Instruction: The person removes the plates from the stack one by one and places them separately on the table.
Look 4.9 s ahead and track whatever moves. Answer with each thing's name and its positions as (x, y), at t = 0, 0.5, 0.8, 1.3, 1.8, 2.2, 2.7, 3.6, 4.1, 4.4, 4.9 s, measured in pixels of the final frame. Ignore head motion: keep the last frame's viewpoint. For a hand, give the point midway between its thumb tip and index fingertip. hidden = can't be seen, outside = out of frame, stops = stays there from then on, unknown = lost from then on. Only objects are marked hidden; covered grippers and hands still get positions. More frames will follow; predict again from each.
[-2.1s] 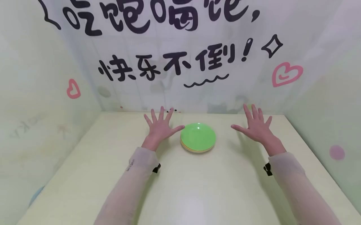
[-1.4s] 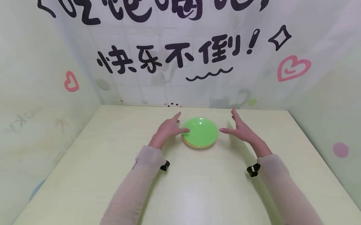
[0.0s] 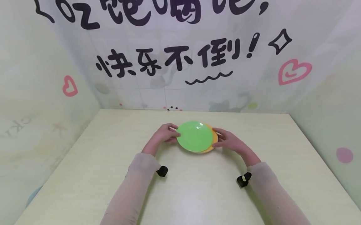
green plate: (195, 136) (177, 124) (170, 118) (165, 118) stops
orange plate: (214, 137) (214, 137) (214, 137) (214, 137) (214, 137) (214, 137) (214, 137) (214, 137) (214, 137) (214, 137) (196, 132)
left hand: (174, 132) (159, 124) (152, 120) (150, 121) (148, 122) (146, 121) (149, 122) (165, 126) (174, 129) (177, 131) (178, 133)

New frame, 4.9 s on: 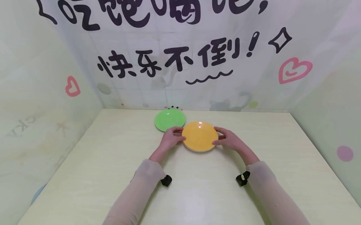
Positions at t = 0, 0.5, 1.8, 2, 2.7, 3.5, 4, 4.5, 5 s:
orange plate: (200, 136) (199, 136) (187, 128) (182, 125) (168, 117) (150, 114) (144, 116) (140, 117) (138, 121)
left hand: (180, 133) (178, 133) (166, 125) (161, 123) (146, 117) (129, 117) (123, 119) (121, 121) (120, 124)

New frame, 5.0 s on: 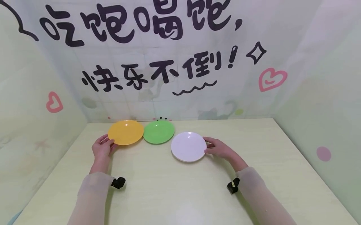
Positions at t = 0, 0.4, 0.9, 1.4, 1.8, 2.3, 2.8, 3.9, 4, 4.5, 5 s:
left hand: (107, 137) (106, 139) (104, 143) (112, 138) (125, 138) (136, 140) (147, 142) (168, 146) (168, 146) (166, 145) (163, 142)

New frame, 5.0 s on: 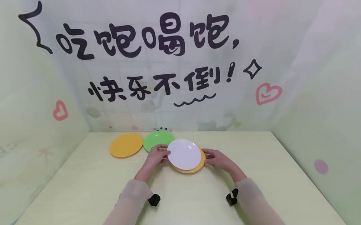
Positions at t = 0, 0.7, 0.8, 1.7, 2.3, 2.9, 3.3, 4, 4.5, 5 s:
white plate: (184, 154) (165, 140) (162, 139) (116, 143) (98, 151) (88, 150) (90, 150) stops
left hand: (164, 150) (145, 139) (141, 138) (96, 147) (79, 156) (73, 159) (76, 160) (74, 160) (67, 159) (80, 148)

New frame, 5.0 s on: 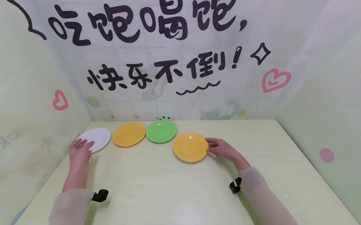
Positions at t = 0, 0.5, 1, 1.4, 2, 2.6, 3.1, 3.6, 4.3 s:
orange plate: (191, 147) (191, 147) (191, 147) (191, 147) (191, 147) (190, 146) (191, 146) (187, 145) (171, 144)
left hand: (82, 139) (102, 136) (122, 133) (139, 135) (157, 138) (169, 144) (171, 145) (168, 142) (149, 141)

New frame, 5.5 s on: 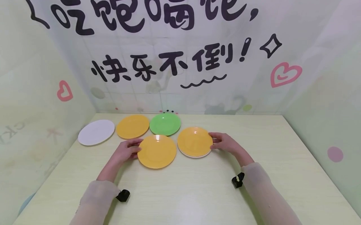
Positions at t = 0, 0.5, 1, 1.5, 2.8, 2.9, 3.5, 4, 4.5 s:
orange plate: (195, 142) (195, 142) (195, 142) (195, 142) (193, 144) (194, 144) (188, 138) (164, 132) (137, 143)
left hand: (138, 144) (135, 142) (150, 134) (161, 133) (176, 138) (177, 138) (175, 133) (149, 126) (116, 138)

